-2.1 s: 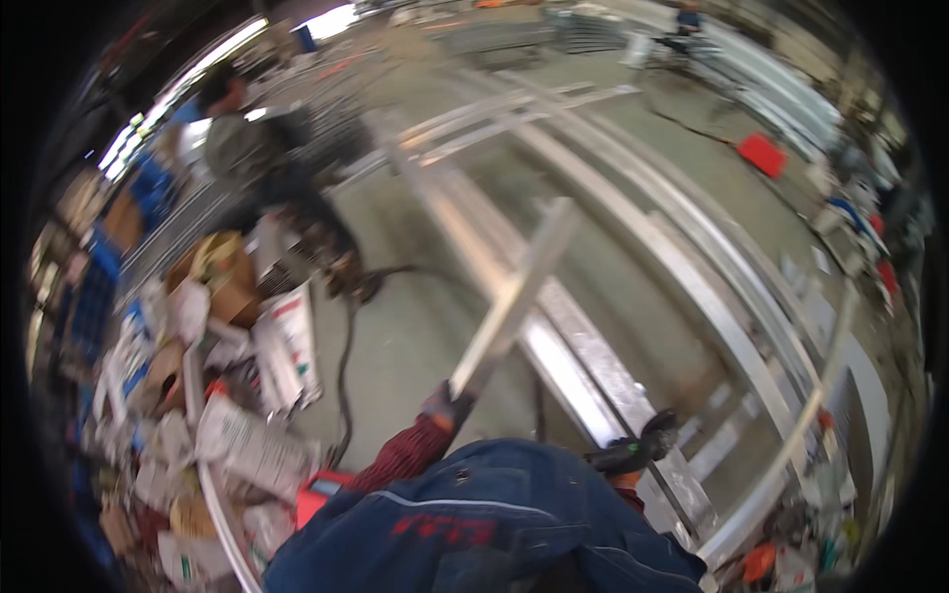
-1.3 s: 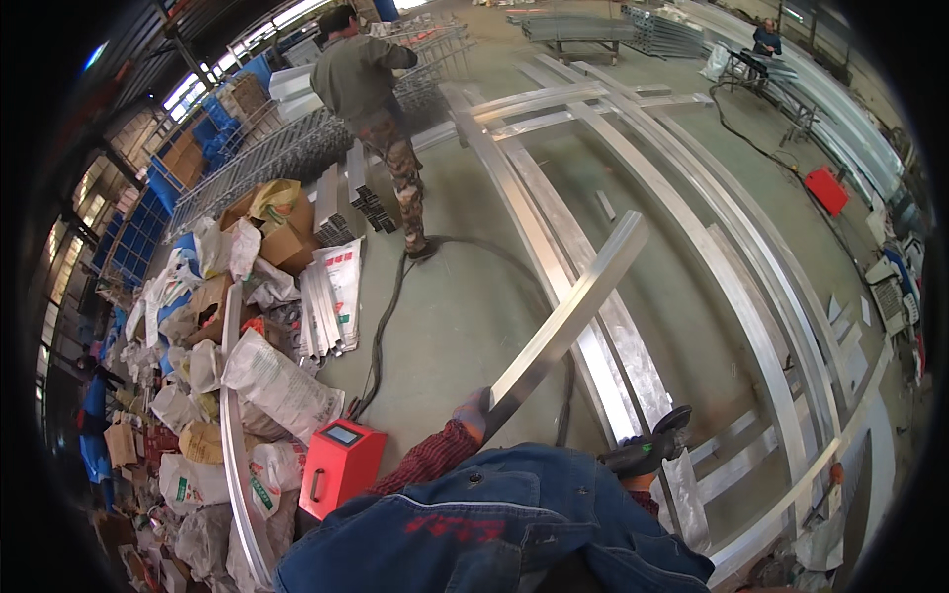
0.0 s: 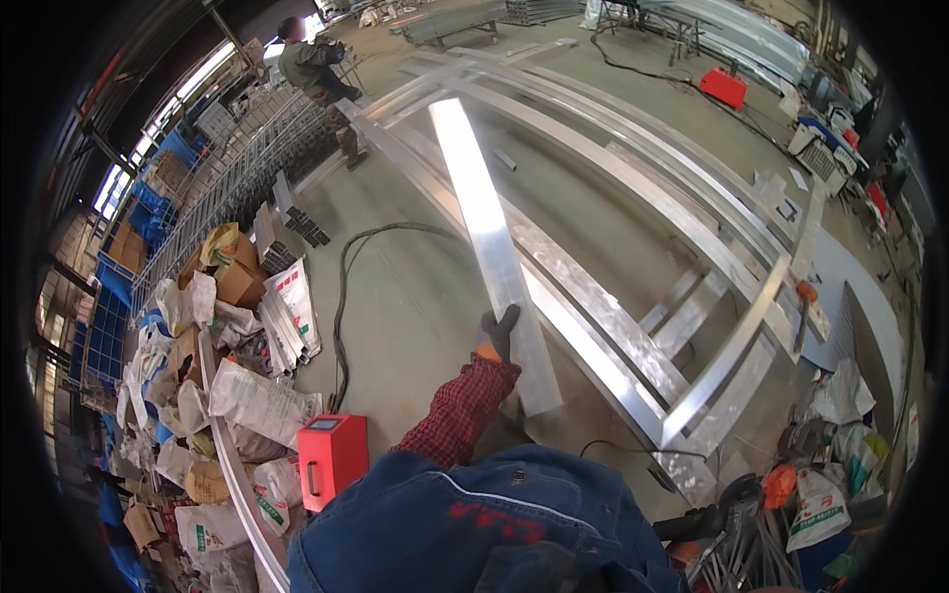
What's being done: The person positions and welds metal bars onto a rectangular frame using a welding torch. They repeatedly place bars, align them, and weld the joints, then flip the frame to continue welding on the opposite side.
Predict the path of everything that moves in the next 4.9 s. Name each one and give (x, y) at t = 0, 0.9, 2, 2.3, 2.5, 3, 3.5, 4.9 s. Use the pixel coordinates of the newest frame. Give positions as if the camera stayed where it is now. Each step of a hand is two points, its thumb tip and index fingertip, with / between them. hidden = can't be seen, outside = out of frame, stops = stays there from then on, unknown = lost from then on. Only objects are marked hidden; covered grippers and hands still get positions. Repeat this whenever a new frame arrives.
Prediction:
short aluminum bar: (495, 252) (622, 362) (648, 374) (652, 373) (652, 373) (652, 373) (659, 375) (644, 372)
short aluminum bar: (492, 254) (620, 364) (646, 377) (650, 377) (650, 377) (650, 377) (657, 378) (642, 375)
angle grinder: (709, 514) (715, 552) (747, 521) (749, 496) (753, 480) (737, 477) (738, 469) (730, 456)
left hand: (529, 335)/(509, 304) (658, 400)/(660, 404) (682, 379)/(680, 369) (718, 463)/(720, 448) (727, 512)/(728, 490) (712, 517)/(716, 486) (640, 403)/(650, 349) (624, 377)/(637, 346)
right hand: (722, 503)/(715, 503) (714, 546)/(708, 548) (751, 513)/(749, 511) (763, 489)/(754, 487) (765, 474)/(755, 470) (749, 465)/(739, 464) (745, 459)/(737, 457) (736, 447)/(727, 447)

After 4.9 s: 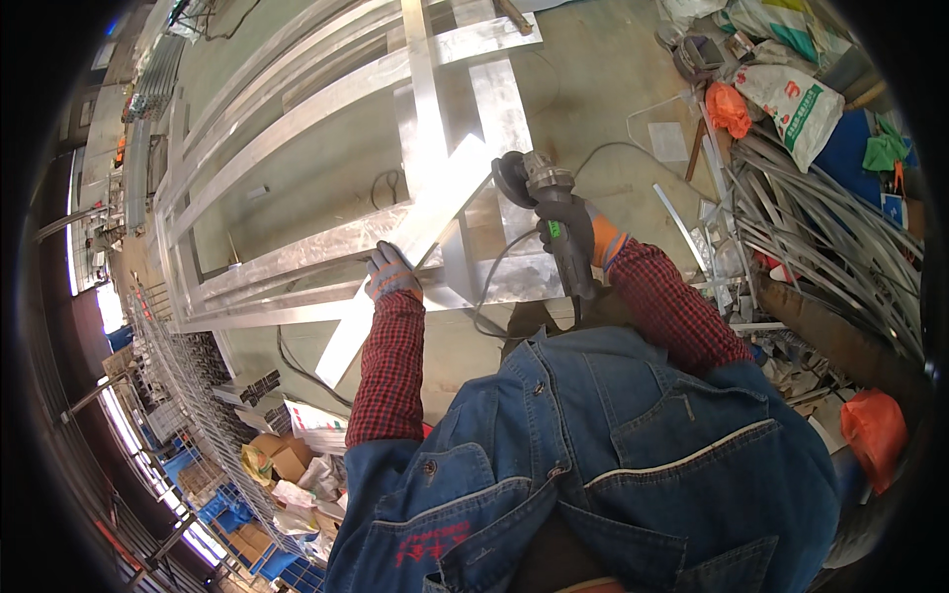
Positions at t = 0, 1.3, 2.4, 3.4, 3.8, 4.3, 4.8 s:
short aluminum bar: (406, 252) (405, 242) (389, 241) (396, 243) (383, 247) stops
short aluminum bar: (408, 255) (408, 245) (392, 245) (399, 246) (386, 249) stops
angle grinder: (553, 219) (566, 218) (539, 210) (610, 219) (623, 237) (646, 220) (657, 210)
left hand: (403, 271)/(379, 246) (398, 273)/(375, 236) (392, 262)/(377, 248) (420, 257)/(385, 221) (597, 294)/(618, 271) (603, 276)/(597, 260) (604, 316)/(596, 315)
right hand: (544, 208)/(542, 212) (555, 211)/(550, 213) (525, 208)/(523, 206) (613, 202)/(603, 206) (632, 214)/(615, 200) (664, 200)/(650, 202) (686, 199)/(676, 195)

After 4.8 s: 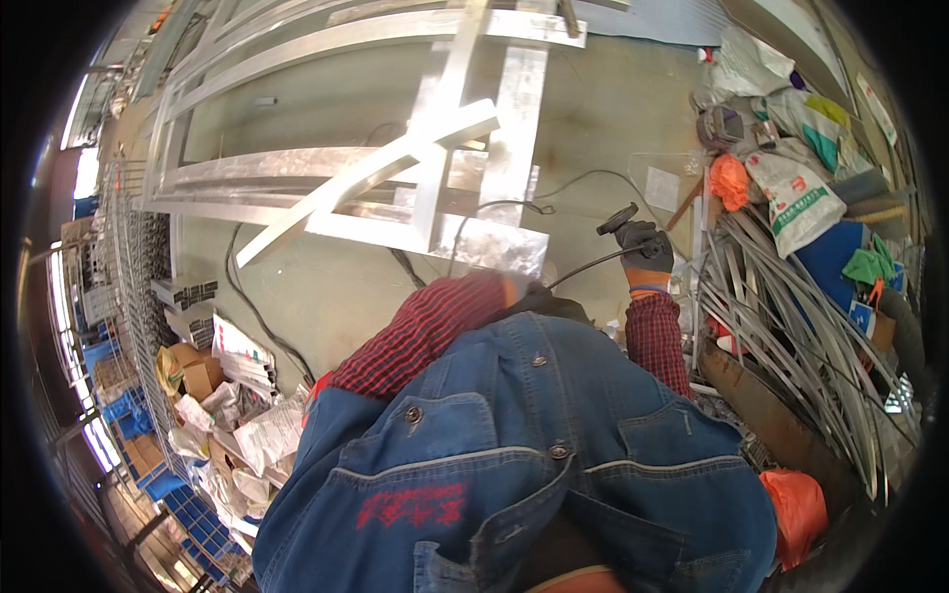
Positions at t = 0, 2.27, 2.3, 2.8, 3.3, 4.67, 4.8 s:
short aluminum bar: (363, 170) (363, 170) (363, 170) (363, 170) (363, 170) (378, 174) (389, 168)
short aluminum bar: (365, 175) (365, 175) (365, 175) (365, 175) (365, 175) (378, 171) (389, 165)
angle grinder: (629, 231) (574, 238) (573, 238) (570, 238) (566, 240) hidden hidden
left hand: (547, 308)/(539, 307) (430, 359)/(420, 351) (431, 358)/(421, 350) (430, 358)/(419, 349) (426, 358)/(415, 348) (315, 240)/(295, 200) (311, 228)/(301, 194)
right hand: (660, 230)/(651, 223) (588, 250)/(590, 248) (588, 250)/(590, 248) (583, 251)/(586, 250) (580, 255)/(583, 254) (581, 226)/(586, 226) (600, 218)/(602, 222)

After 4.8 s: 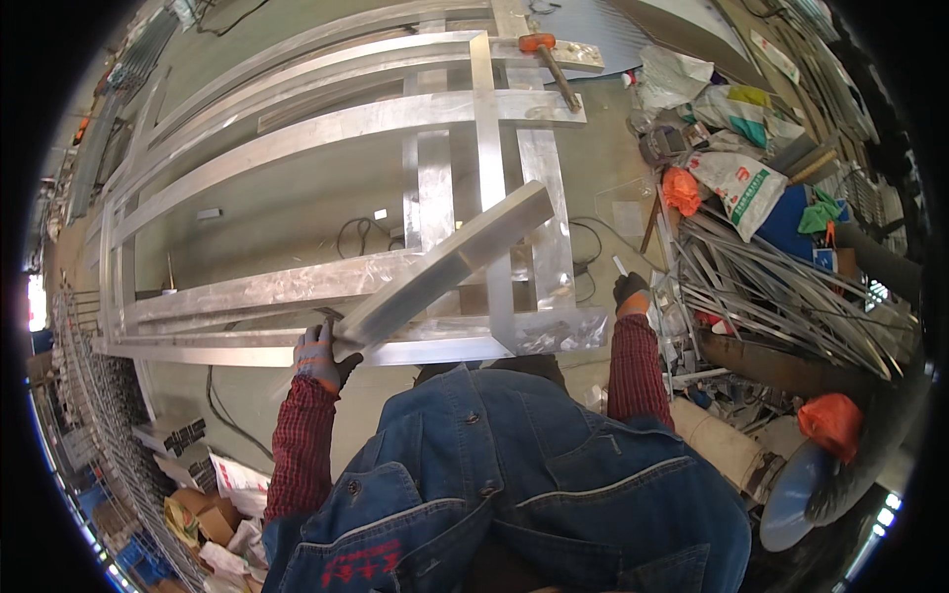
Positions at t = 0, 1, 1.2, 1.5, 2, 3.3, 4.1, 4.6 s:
short aluminum bar: (423, 277) (423, 249) (419, 237) (419, 232) (418, 231) (691, 268) (648, 262) (634, 315)
short aluminum bar: (420, 273) (416, 252) (410, 241) (407, 236) (392, 230) (450, 186) (451, 200) (464, 196)
left hand: (359, 361)/(331, 325) (369, 387)/(365, 363) (380, 371)/(372, 352) (382, 345)/(384, 345) (375, 345)/(378, 337) (462, 235)/(428, 221) (466, 237)/(444, 229) (466, 230)/(446, 216)
right hand: (614, 271)/(614, 273) (378, 314)/(381, 313) (372, 347)/(367, 326) (385, 335)/(373, 311) (375, 312)/(379, 316) (680, 269)/(674, 268) (658, 255)/(639, 267) (646, 305)/(650, 310)

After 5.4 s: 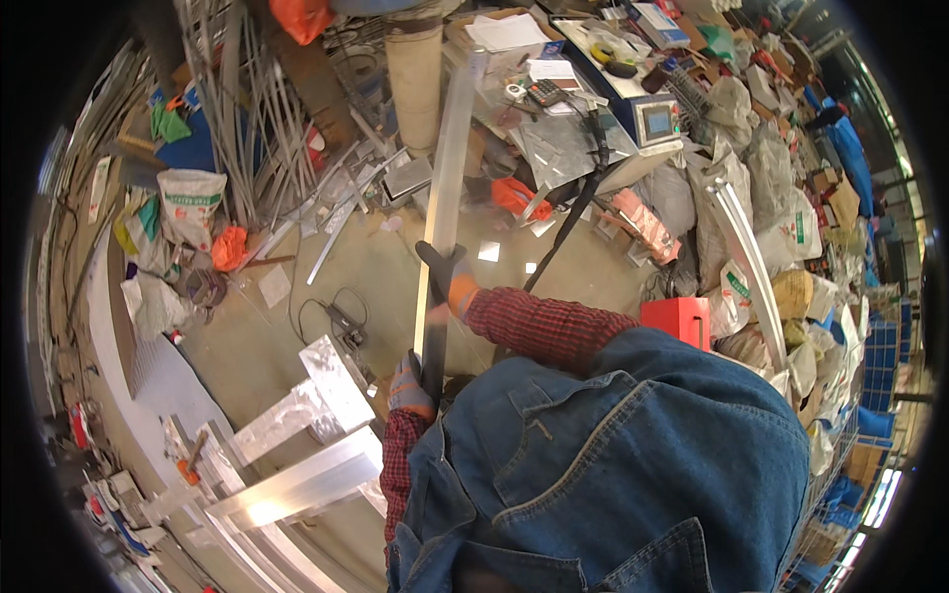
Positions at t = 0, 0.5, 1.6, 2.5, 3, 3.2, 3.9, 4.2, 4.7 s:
short aluminum bar: (442, 230) (421, 244) (506, 353) (621, 592) outside outside outside outside outside
welding torch with black cable: (598, 141) (604, 118) (621, 181) outside outside outside outside outside outside
left hand: (432, 374)/(413, 354) (455, 378)/(437, 373) (617, 418)/(592, 425) (683, 516)/(681, 520) (685, 547)/(681, 548) (684, 566)/(677, 566) outside outside outside
right hand: (422, 242)/(431, 251) (582, 145)/(591, 153) (604, 159)/(602, 165) outside/(562, 588) outside outside outside outside outside

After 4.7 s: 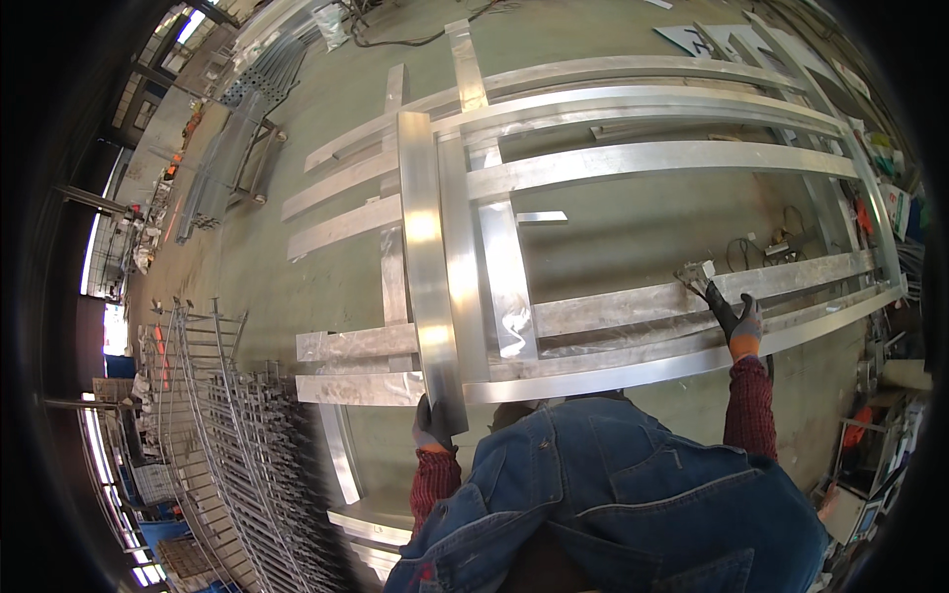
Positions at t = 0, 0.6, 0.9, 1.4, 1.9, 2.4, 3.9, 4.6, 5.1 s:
short aluminum bar: (429, 267) (396, 283) (390, 302) (401, 285) (402, 295) (405, 271) (512, 323) (495, 248) (477, 252)
short aluminum bar: (463, 252) (463, 256) (469, 261) (463, 247) (464, 253) (592, 207) (589, 196) stops
left hand: (439, 403)/(431, 394) (410, 388)/(410, 377) (407, 365)/(422, 349) (439, 356)/(449, 343) (435, 363)/(449, 349) (447, 358)/(453, 345) (387, 322)/(390, 296) (471, 298)/(451, 281) (472, 307)/(445, 282)
right hand: (727, 304)/(745, 295) (479, 314)/(496, 313) (486, 303)/(487, 315) (474, 339)/(483, 337) (474, 332)/(495, 327) (600, 285)/(608, 284) (659, 364)/(646, 322) (511, 299)/(525, 279) (475, 301)/(493, 279)

